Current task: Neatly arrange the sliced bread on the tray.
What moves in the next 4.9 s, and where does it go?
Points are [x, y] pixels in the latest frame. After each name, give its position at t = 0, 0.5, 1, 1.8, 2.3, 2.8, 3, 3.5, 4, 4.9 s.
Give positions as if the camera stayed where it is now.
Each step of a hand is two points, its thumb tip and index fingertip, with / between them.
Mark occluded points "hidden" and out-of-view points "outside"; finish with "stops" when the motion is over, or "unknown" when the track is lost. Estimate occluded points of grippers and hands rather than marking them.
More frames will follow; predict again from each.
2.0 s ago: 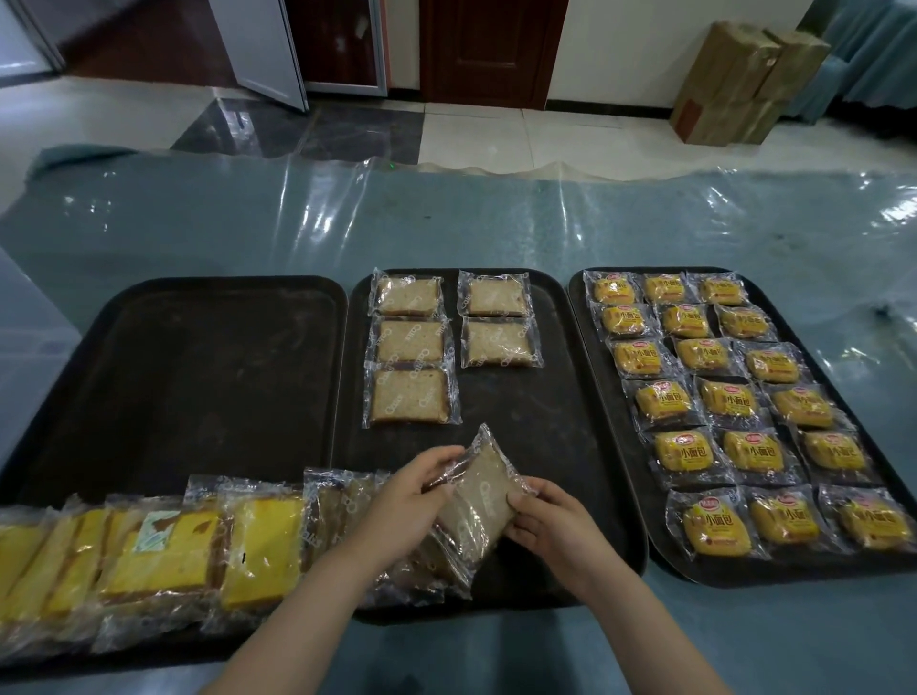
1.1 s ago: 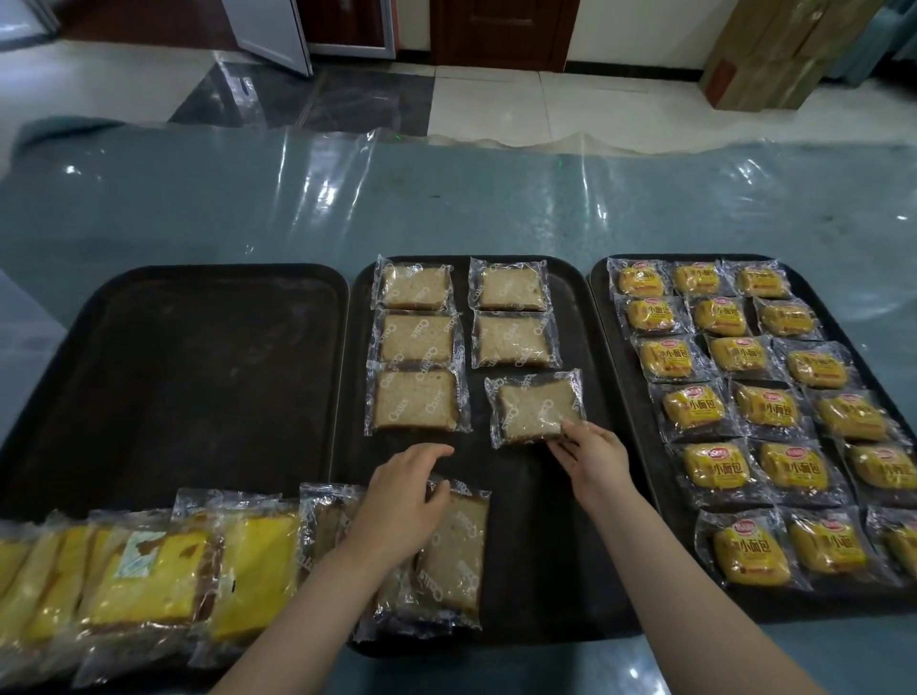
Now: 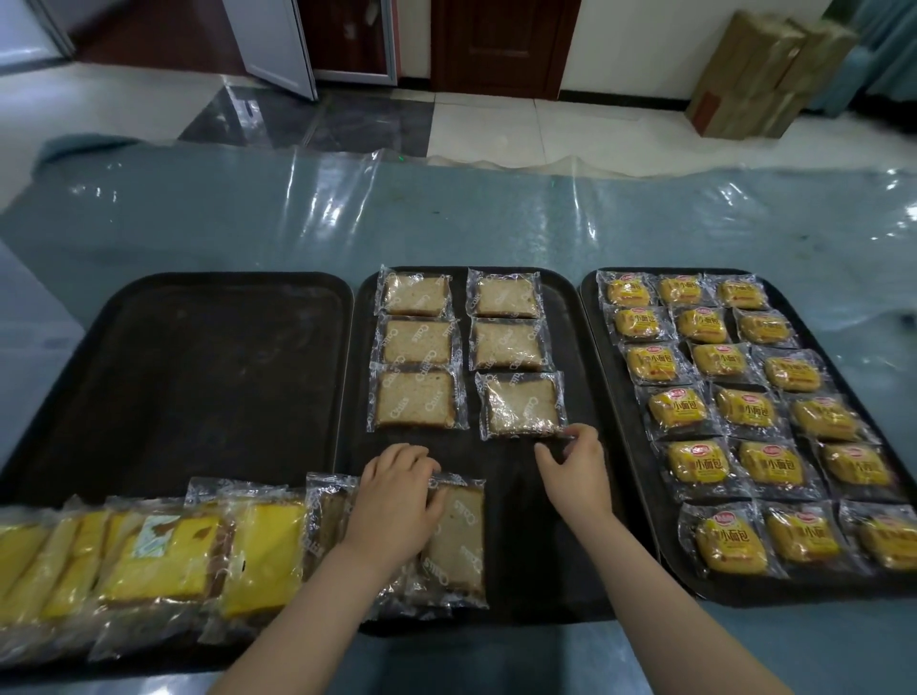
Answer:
wrapped brown bread slice: [454, 536] [454, 536] [490, 525] [533, 488] [531, 468] stops
left hand: [450, 481]/[444, 457] [450, 496]/[450, 488] [462, 490]/[462, 490] [497, 500]/[490, 484] [505, 504]/[500, 481] [517, 516]/[509, 479] [512, 514]/[484, 473] [463, 499]/[445, 448] [405, 513]/[396, 463] [400, 529]/[408, 490]
right hand: [539, 444]/[566, 429] [499, 535]/[512, 512] [532, 544]/[544, 531] [590, 510]/[583, 499] [574, 486]/[572, 472] [572, 505]/[569, 460] [579, 502]/[594, 456] [543, 507]/[545, 460] [480, 557]/[472, 525] [435, 580]/[442, 538]

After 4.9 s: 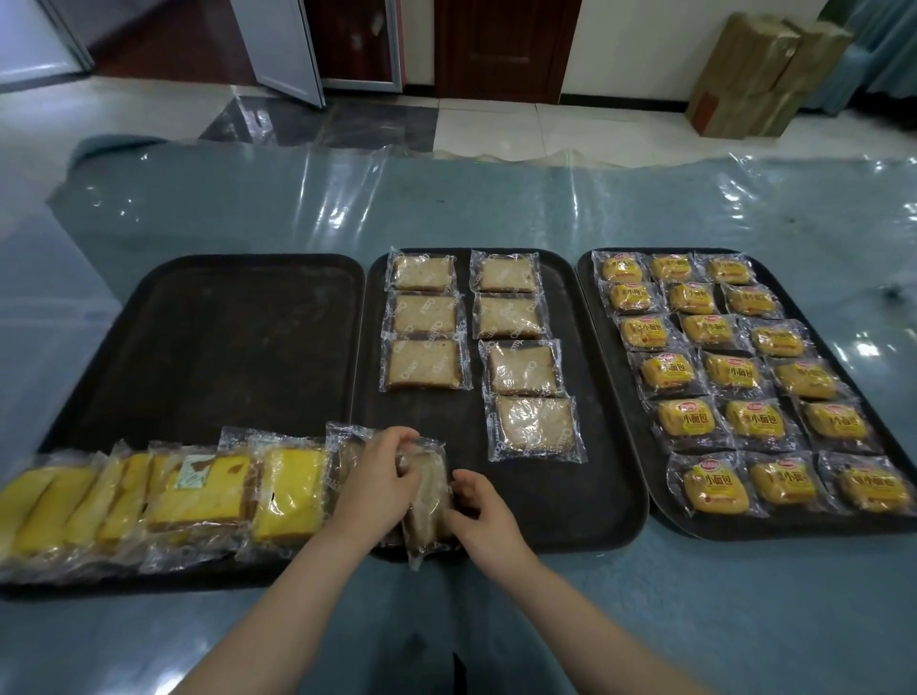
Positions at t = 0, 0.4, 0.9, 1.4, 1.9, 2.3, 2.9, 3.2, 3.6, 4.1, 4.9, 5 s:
wrapped brown bread slice: [427, 499] [436, 505] [475, 492] [533, 511] [549, 501] stops
left hand: [411, 467]/[419, 434] [414, 469]/[421, 448] [437, 482]/[445, 463] [480, 496]/[481, 493] [495, 503]/[495, 490] [498, 492]/[498, 486] [497, 491]/[500, 434] [498, 489]/[503, 430] [488, 487]/[504, 429] [455, 467]/[482, 416] [383, 447]/[383, 412] [383, 447]/[383, 416]
right hand: [444, 513]/[449, 477] [462, 498]/[470, 475] [514, 481]/[510, 485] [572, 494]/[570, 487] [583, 481]/[592, 478] [581, 480]/[590, 475] [578, 485]/[567, 435] [574, 484]/[563, 441] [577, 484]/[565, 441] [554, 486]/[544, 432] [450, 502]/[438, 458] [435, 513]/[431, 467]

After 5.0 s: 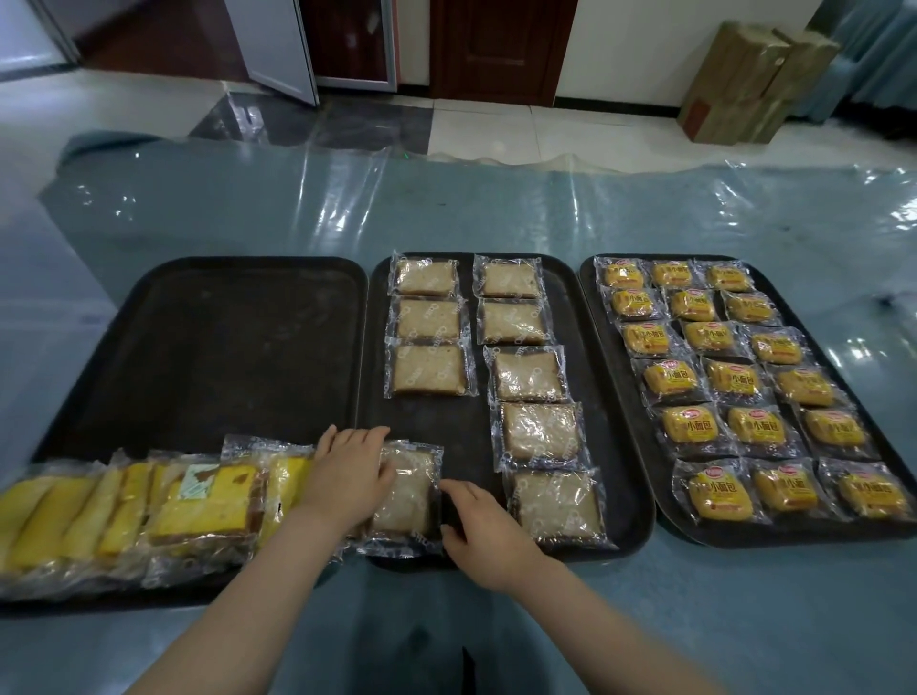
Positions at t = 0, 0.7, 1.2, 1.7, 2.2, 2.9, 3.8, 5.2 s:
wrapped brown bread slice: [403, 493] [405, 504] [411, 485] [423, 437] [428, 424] stops
wrapped brown bread slice: hidden [378, 548] [398, 540] [398, 540] [398, 540] [398, 540] [398, 540] [417, 548]
left hand: [390, 456]/[389, 424] [393, 475]/[374, 466] [389, 462]/[376, 471] [395, 453]/[387, 443] [402, 445]/[391, 435] [418, 441]/[413, 397] [395, 452]/[399, 409] [400, 491]/[403, 496]
right hand: [443, 523]/[438, 475] [395, 552]/[428, 478] [416, 530]/[418, 470] [450, 462]/[417, 420] [454, 445]/[419, 409] [442, 430]/[429, 406] [459, 465]/[446, 429] [461, 504]/[459, 511]

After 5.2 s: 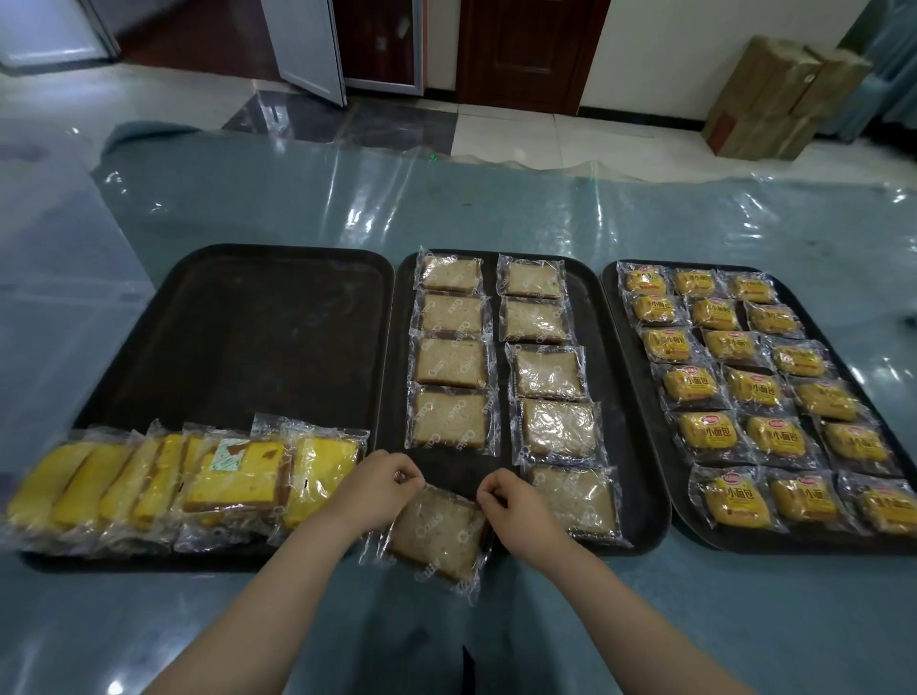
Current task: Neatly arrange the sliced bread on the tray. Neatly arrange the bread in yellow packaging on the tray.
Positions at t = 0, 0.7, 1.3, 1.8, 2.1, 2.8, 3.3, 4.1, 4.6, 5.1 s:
wrapped brown bread slice: [437, 532] [449, 502] [446, 497] [444, 498] [447, 498] [453, 495] stops
left hand: [422, 476]/[424, 481] [426, 448]/[428, 451] [423, 487]/[432, 462] [428, 521]/[428, 474] [430, 514]/[428, 472] [446, 547]/[428, 491] [359, 565]/[348, 509] [174, 516]/[185, 457] [186, 513]/[201, 450] [191, 510]/[202, 453]
right hand: [480, 493]/[478, 499] [483, 458]/[475, 453] [464, 518]/[456, 476] [461, 530]/[459, 488] [464, 513]/[458, 472] [511, 559]/[498, 504] [444, 579]/[425, 524] [299, 519]/[304, 461] [304, 519]/[298, 472] [304, 506]/[292, 480]

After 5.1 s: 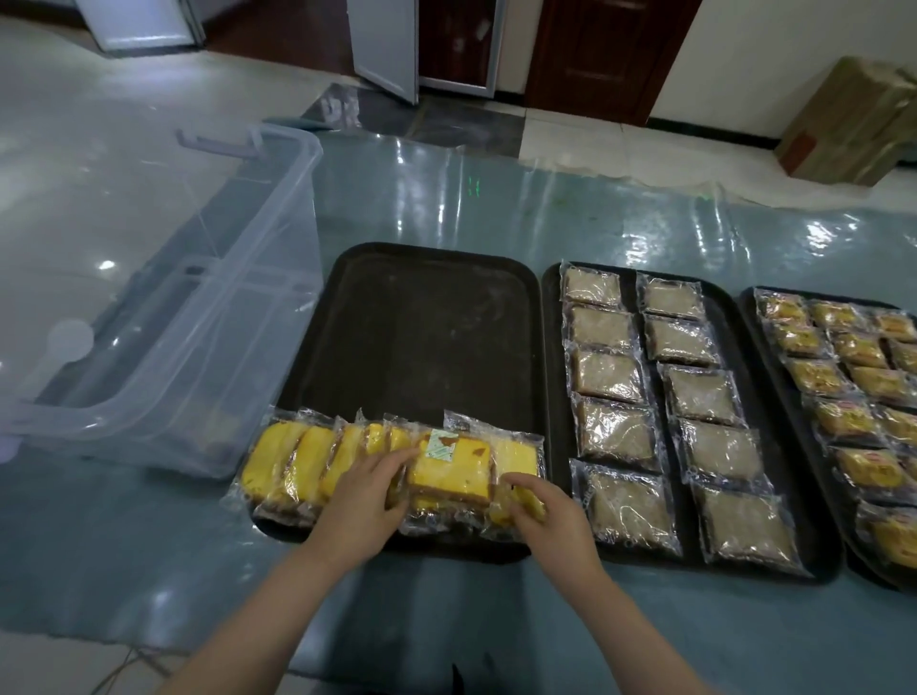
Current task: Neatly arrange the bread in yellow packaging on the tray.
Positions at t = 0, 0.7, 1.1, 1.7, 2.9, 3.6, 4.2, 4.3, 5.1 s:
wrapped yellow bread slice with label: [451, 466] [440, 400] [417, 375] [410, 365] [391, 276] stops
left hand: [410, 497]/[420, 445] [399, 395]/[401, 390] [384, 340]/[383, 356] [374, 349]/[365, 330] [363, 340]/[359, 313] [363, 342]/[359, 315] [376, 368]/[364, 350] [374, 370]/[368, 355] [437, 460]/[448, 421]
right hand: [511, 503]/[499, 478] [494, 409]/[490, 402] [473, 360]/[462, 369] [440, 360]/[446, 338] [381, 289]/[389, 264] [385, 292]/[390, 267] [438, 350]/[444, 325] [451, 367]/[458, 341] [485, 462]/[523, 431]

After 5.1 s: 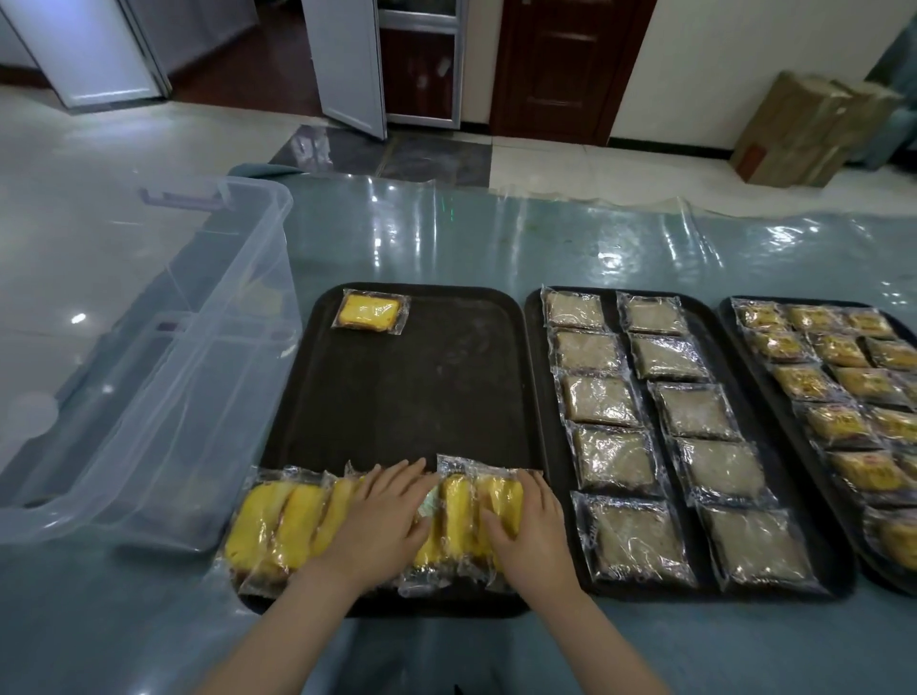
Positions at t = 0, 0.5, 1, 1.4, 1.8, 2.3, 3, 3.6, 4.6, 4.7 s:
wrapped yellow bread slice: [509, 510] [511, 515] [517, 495] [502, 491] [481, 490] [449, 458] [457, 407] [451, 409] [457, 313] [457, 312]
left hand: [434, 512]/[442, 466] [464, 545]/[467, 494] [527, 580]/[508, 495] [496, 524]/[495, 480] [445, 481]/[463, 482] [405, 431]/[414, 430] [428, 420]/[424, 387] [388, 392]/[383, 364] stops
right hand: [485, 507]/[520, 468] [493, 517]/[510, 480] [508, 493]/[520, 491] [515, 496]/[513, 495] [506, 504]/[512, 491] [493, 483]/[493, 476] [484, 434]/[485, 411] [460, 428]/[448, 398] [457, 332]/[459, 308] [459, 330]/[458, 307]

